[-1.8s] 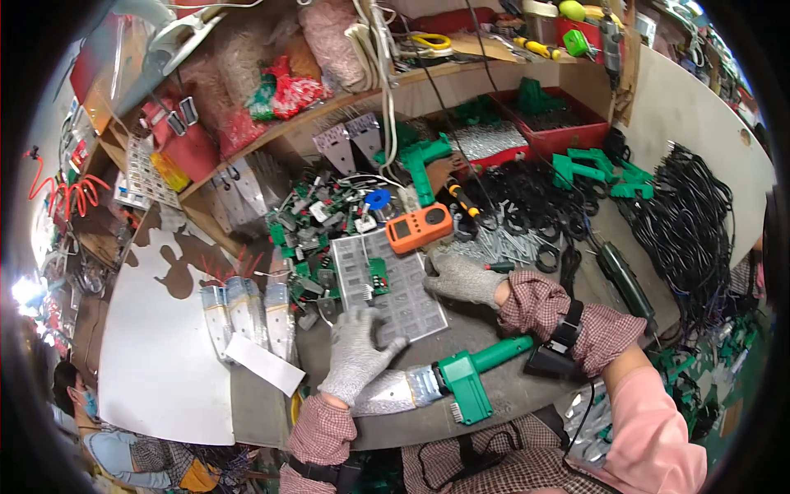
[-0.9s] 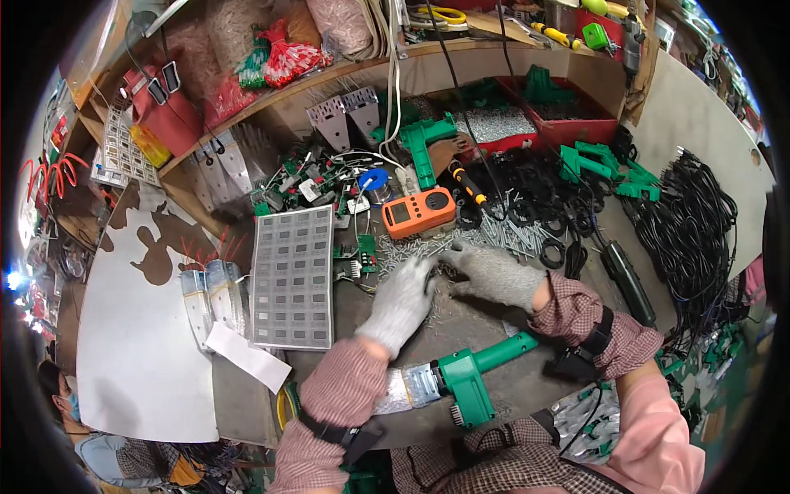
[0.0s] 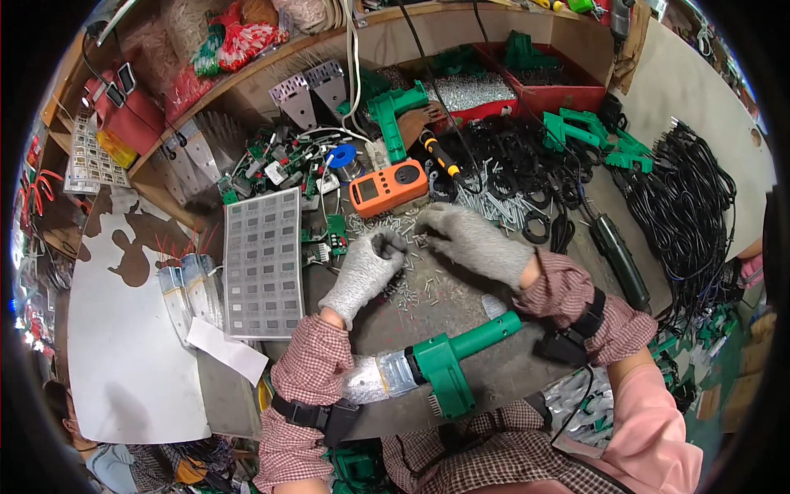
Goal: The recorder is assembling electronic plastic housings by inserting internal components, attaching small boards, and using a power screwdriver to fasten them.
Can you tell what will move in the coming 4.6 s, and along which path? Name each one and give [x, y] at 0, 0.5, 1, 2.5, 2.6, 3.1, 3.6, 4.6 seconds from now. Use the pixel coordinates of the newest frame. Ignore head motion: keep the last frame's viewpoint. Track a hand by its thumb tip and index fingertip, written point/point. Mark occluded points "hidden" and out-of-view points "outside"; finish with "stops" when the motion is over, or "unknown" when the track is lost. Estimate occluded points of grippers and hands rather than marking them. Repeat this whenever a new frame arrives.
left hand: [399, 259]/[401, 252] [437, 421]/[449, 402] [430, 390]/[438, 375] [431, 274]/[432, 265] [436, 294]/[437, 286] [424, 371]/[436, 334] [468, 206]/[473, 201] [458, 209]/[460, 199]
right hand: [435, 243]/[425, 232] [483, 409]/[464, 392] [465, 291]/[458, 280] [508, 351]/[499, 330] [507, 348]/[499, 320] [505, 342]/[496, 315] [498, 202]/[501, 184] [512, 251]/[509, 239]

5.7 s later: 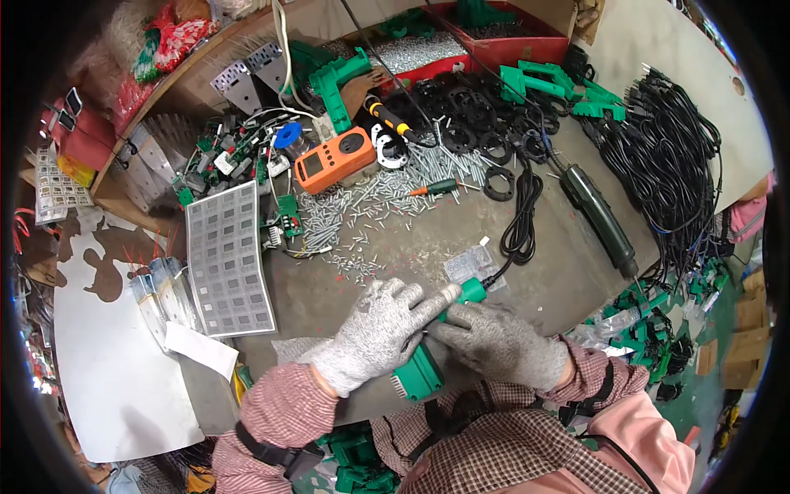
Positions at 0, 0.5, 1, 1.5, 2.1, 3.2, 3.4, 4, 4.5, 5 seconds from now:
dark green electric screwdriver: [597, 219] [597, 219] [606, 173] [562, 285] [540, 261] [526, 438] [480, 438] [458, 468] [496, 436] [523, 400]
left hand: [418, 325]/[455, 286] [422, 329]/[411, 312] [471, 320]/[471, 274] [466, 320]/[464, 275] [466, 329]/[458, 279] [472, 313]/[459, 270] [470, 305]/[455, 290] [471, 308]/[460, 295] [476, 301]/[466, 286] [471, 306]/[446, 250]
right hand: [464, 352]/[445, 335] [533, 264]/[541, 231] [642, 162]/[582, 149] [515, 329]/[496, 303] [560, 281]/[514, 254] [564, 456]/[497, 425] [481, 458]/[431, 438] [448, 472]/[420, 438] [499, 461]/[478, 419] [465, 439]/[436, 380]

